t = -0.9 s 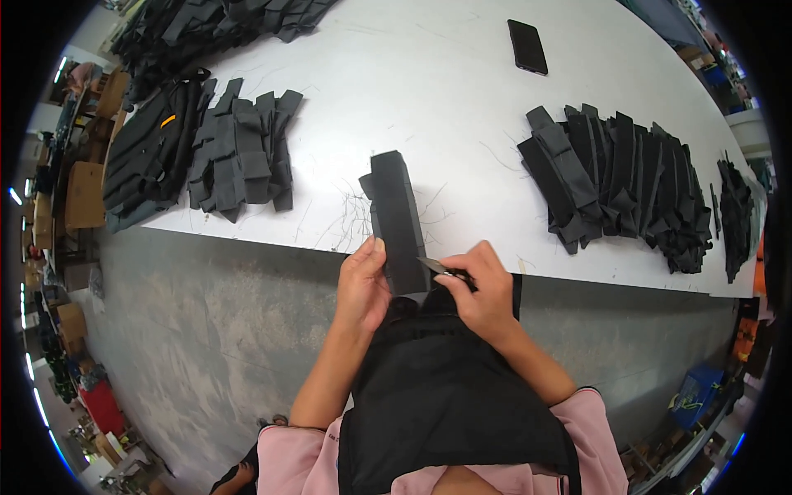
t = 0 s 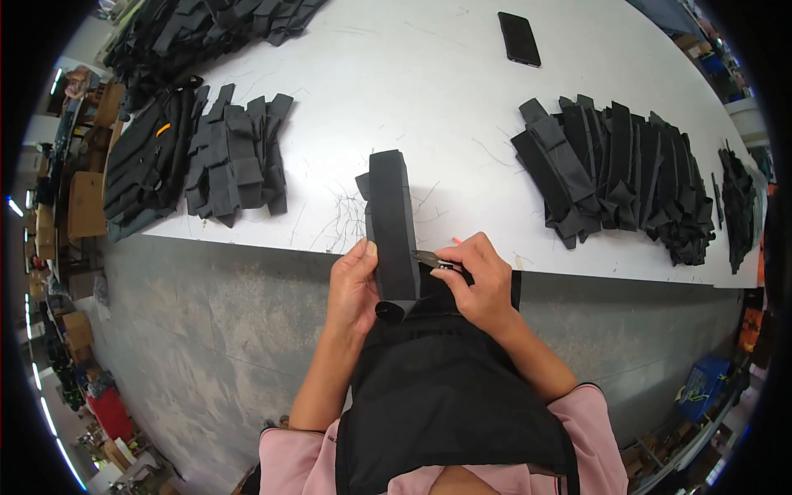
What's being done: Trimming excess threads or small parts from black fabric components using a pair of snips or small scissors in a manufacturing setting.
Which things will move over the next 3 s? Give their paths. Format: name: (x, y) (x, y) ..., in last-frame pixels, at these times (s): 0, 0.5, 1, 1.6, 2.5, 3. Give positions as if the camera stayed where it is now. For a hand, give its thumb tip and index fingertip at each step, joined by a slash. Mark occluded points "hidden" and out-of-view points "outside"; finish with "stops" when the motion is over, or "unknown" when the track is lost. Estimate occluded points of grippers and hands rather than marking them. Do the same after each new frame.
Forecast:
black and gray fabric strap piece: (391, 228) (380, 222) (349, 223) (374, 244) (389, 243) (375, 245)
small thread snips: (439, 262) (435, 244) (393, 239) (379, 286) (390, 279) (404, 269)
left hand: (372, 245)/(385, 241) (371, 246)/(382, 244) (341, 243)/(351, 242) (370, 253)/(393, 242) (383, 260)/(407, 251) (363, 256)/(394, 257)
right hand: (439, 269)/(444, 257) (424, 257)/(426, 238) (374, 246)/(382, 235) (379, 292)/(376, 274) (388, 286)/(382, 270) (396, 279)/(397, 248)

